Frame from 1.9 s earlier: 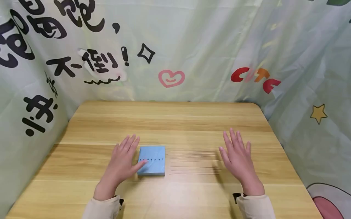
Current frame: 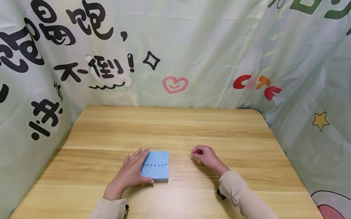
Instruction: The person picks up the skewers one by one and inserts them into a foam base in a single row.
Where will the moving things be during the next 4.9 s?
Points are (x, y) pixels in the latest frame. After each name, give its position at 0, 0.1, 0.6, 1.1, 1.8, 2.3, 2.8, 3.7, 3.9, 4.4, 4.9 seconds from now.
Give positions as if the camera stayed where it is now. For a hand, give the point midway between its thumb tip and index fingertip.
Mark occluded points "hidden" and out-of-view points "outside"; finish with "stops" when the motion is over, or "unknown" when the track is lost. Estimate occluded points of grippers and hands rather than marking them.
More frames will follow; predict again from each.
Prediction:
thin bamboo skewer: (195, 157) (195, 157) (195, 157) (194, 156) (189, 143) (189, 138) (169, 138) (145, 147) (144, 148) (142, 154) (142, 154)
right hand: (195, 156) (194, 156) (195, 158) (195, 158) (192, 146) (191, 139) (171, 140) (146, 149) (147, 150) (143, 157) (144, 158)

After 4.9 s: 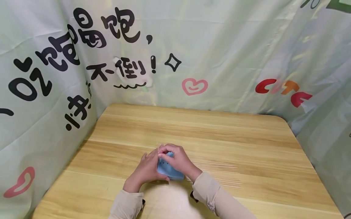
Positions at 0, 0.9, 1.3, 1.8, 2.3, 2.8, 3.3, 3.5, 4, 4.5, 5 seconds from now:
thin bamboo skewer: (211, 162) (211, 162) (211, 162) (211, 162) (211, 162) (213, 160) (213, 160) (213, 157) (212, 147) (209, 145) (200, 144)
right hand: (161, 156) (205, 149) (217, 154) (219, 156) (215, 160) (215, 161) (215, 160) (215, 158) (215, 150) (212, 147) (203, 145)

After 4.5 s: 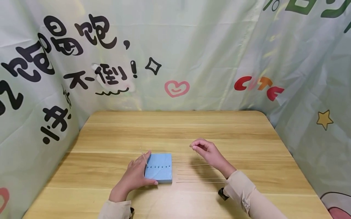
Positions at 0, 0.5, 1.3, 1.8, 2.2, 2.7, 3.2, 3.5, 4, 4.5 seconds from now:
thin bamboo skewer: (191, 146) (183, 146) (156, 148) (149, 150) (148, 155) stops
right hand: (195, 148) (185, 147) (158, 150) (150, 153) (150, 158) (151, 162) (154, 159) (171, 154) (188, 152) (201, 153)

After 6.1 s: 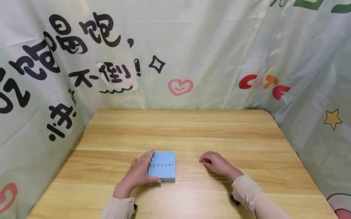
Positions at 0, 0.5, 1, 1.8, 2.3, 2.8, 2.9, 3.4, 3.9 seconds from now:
thin bamboo skewer: (202, 162) (202, 161) (200, 151) (180, 146) (164, 146) (157, 149) (157, 150) (156, 153) (157, 155)
right hand: (205, 164) (204, 162) (203, 153) (182, 146) (166, 147) (159, 151) (158, 151) (158, 156) (158, 160)

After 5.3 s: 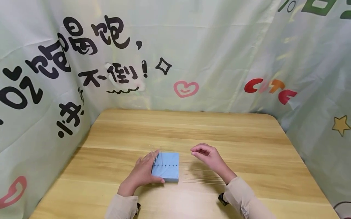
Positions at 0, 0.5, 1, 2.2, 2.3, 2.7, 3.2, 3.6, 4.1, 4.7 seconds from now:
thin bamboo skewer: (207, 170) (207, 170) (207, 170) (208, 170) (207, 167) (208, 162) (209, 152) (196, 146) (173, 147) (165, 150)
right hand: (195, 154) (211, 157) (211, 165) (209, 169) (209, 168) (211, 164) (211, 151) (199, 147) (175, 148) (167, 151)

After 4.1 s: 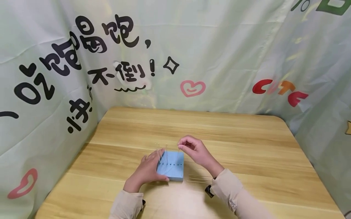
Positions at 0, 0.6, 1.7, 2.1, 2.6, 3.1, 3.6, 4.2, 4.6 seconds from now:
thin bamboo skewer: (179, 146) (171, 149) (170, 154) stops
right hand: (182, 147) (173, 150) (172, 158) (172, 158) (182, 155) (203, 154) (216, 161) (217, 174) (216, 177)

